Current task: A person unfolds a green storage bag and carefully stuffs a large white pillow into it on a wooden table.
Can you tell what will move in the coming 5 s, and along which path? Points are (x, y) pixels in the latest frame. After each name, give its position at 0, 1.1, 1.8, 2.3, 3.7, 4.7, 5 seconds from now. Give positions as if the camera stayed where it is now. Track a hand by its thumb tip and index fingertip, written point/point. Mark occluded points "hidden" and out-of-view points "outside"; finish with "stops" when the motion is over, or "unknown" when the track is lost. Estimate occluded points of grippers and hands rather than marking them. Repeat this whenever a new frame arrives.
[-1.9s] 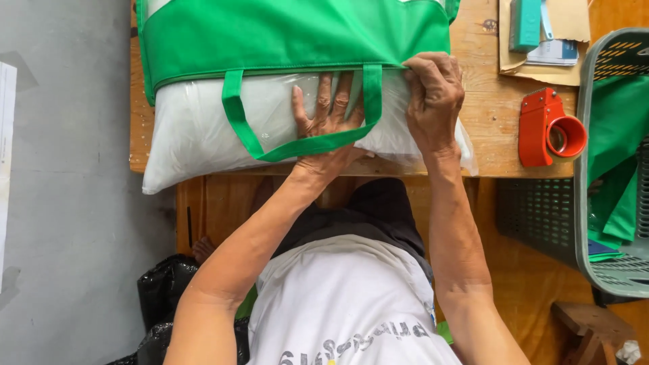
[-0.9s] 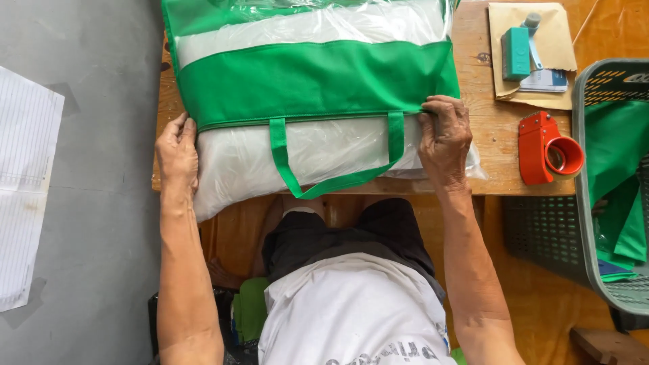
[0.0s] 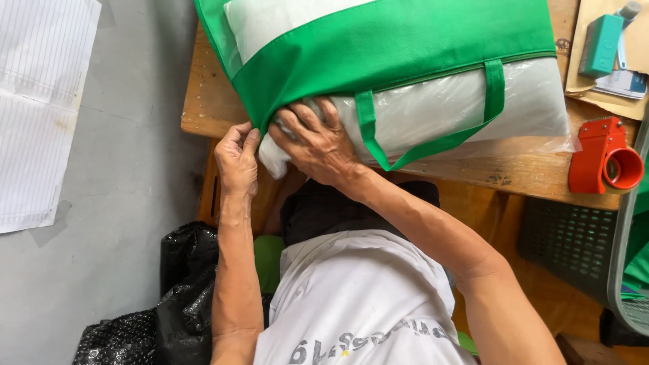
green storage bag with clear window: (385, 30) (361, 22) (391, 15) (378, 29) (373, 24) (402, 9) (394, 19)
large white plastic-wrapped pillow: (396, 56) (383, 75) (368, 56) (382, 61) (398, 44) (405, 35) (401, 41)
left hand: (258, 128)/(259, 123) (478, 210)/(492, 169) (457, 140)/(452, 125) (471, 164)/(477, 153) (233, 130)/(241, 141) (427, 146)/(399, 119) (462, 165)/(430, 131)
right hand: (280, 134)/(269, 127) (488, 145)/(491, 128) (501, 150)/(494, 154) (513, 151)/(503, 153) (275, 130)/(264, 120) (538, 155)/(518, 147) (471, 167)/(484, 145)

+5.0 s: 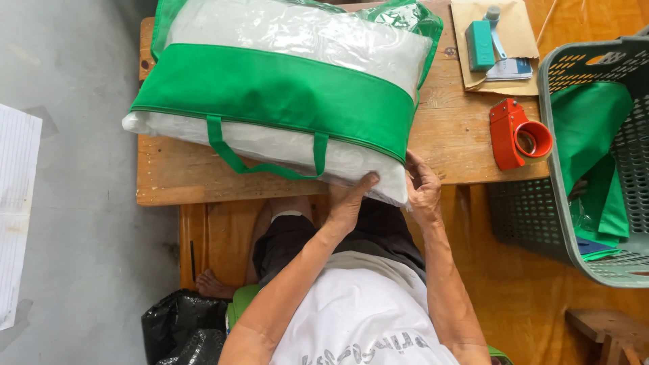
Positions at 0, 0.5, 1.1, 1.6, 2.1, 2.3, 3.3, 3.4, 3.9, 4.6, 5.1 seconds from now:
green storage bag with clear window: (289, 69) (288, 66) (300, 70) (305, 62) (303, 63) (303, 63) (307, 52) (309, 50) (313, 63) (306, 68) (301, 67)
large white plastic-wrapped pillow: (286, 86) (287, 82) (301, 80) (307, 73) (304, 73) (304, 72) (309, 61) (313, 58) (317, 65) (313, 75) (302, 62)
left hand: (382, 172)/(353, 149) (378, 147)/(358, 144) (344, 161)/(308, 154) (263, 147)/(241, 143) (325, 173)/(303, 145) (318, 164)/(309, 149) (348, 206)/(349, 191) (367, 228)/(369, 205) (308, 207)/(307, 200) (310, 224)/(297, 202) (300, 241)/(286, 215)
right hand: (399, 171)/(404, 149) (405, 174)/(401, 168) (423, 174)/(421, 168) (446, 149)/(447, 147) (340, 187)/(342, 172) (326, 153)/(322, 129) (330, 139)/(329, 102) (344, 132)/(342, 99) (346, 148)/(350, 119) (296, 148)/(286, 132) (290, 127)/(279, 119)

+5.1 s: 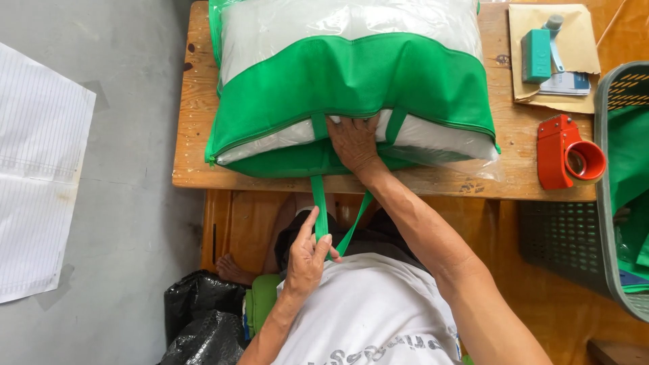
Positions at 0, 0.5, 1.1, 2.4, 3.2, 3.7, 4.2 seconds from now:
green storage bag with clear window: (350, 61) (350, 69) (348, 73) (344, 76) (340, 80) (340, 74) (342, 83)
large white plastic-wrapped pillow: (351, 56) (348, 69) (348, 69) (348, 69) (348, 69) (350, 69) (355, 61)
left hand: (328, 237)/(316, 209) (302, 201)/(258, 180) (359, 171)/(352, 154) (369, 174)/(351, 156) (371, 173)/(353, 150) (424, 158)/(426, 160) (453, 157)/(457, 153)
right hand: (330, 122)/(320, 112) (439, 186)/(437, 188) (482, 161)/(495, 167) (485, 192)/(505, 169) (482, 160)/(484, 152) (485, 157)/(494, 145) (478, 172)/(488, 177)

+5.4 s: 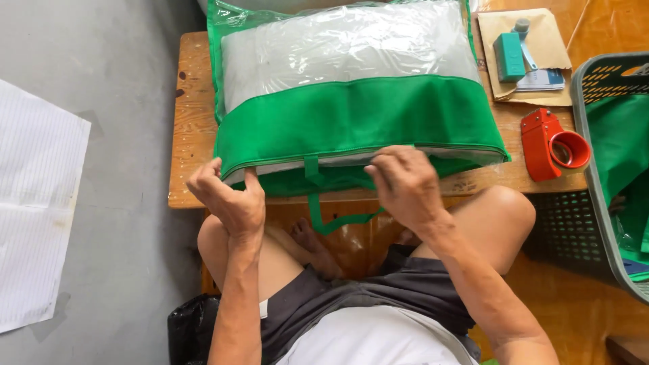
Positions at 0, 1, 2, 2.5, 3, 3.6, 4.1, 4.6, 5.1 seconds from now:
green storage bag with clear window: (350, 96) (335, 105) (343, 101) (342, 99) (344, 97) (341, 109) stops
large white plastic-wrapped pillow: (353, 79) (341, 81) (345, 78) (346, 76) (349, 77) (342, 87) stops
left hand: (250, 160)/(217, 159) (232, 166)/(237, 149) (358, 198)/(346, 184) (395, 185)/(394, 161) (389, 177)/(388, 174) (378, 191)/(383, 189) (379, 196)/(383, 193) (357, 208)/(343, 207) (325, 193)/(308, 176)
right hand: (371, 165)/(374, 164) (254, 157)/(238, 144) (393, 169)/(393, 170) (467, 143)/(449, 157) (434, 139)/(430, 142) (417, 144)/(424, 138) (424, 147)/(426, 141) (379, 198)/(378, 191) (339, 149)/(332, 148)

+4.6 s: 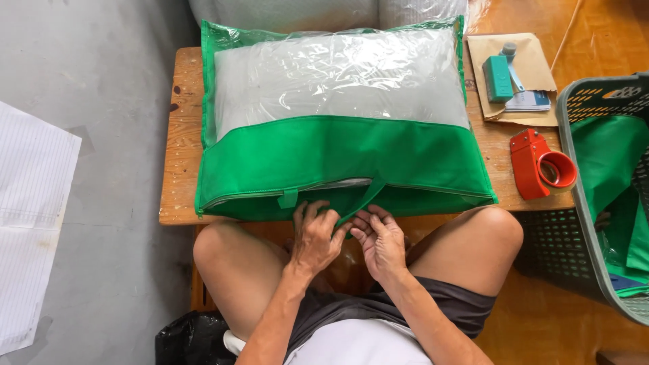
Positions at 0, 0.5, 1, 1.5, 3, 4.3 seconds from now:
green storage bag with clear window: (340, 124) (337, 123) (339, 123) (337, 127) (335, 136) (340, 127)
large white plastic-wrapped pillow: (340, 101) (338, 100) (338, 97) (336, 97) (336, 97) (336, 88)
left hand: (351, 225)/(336, 224) (318, 209)/(301, 192) (319, 222)/(309, 205) (323, 227)/(308, 204) (345, 259)/(358, 244) (283, 90)/(243, 50)
right hand: (372, 214)/(371, 207) (333, 166)/(326, 163) (323, 166)/(326, 155) (323, 175)/(325, 163) (382, 125)/(411, 80) (415, 92)/(441, 56)

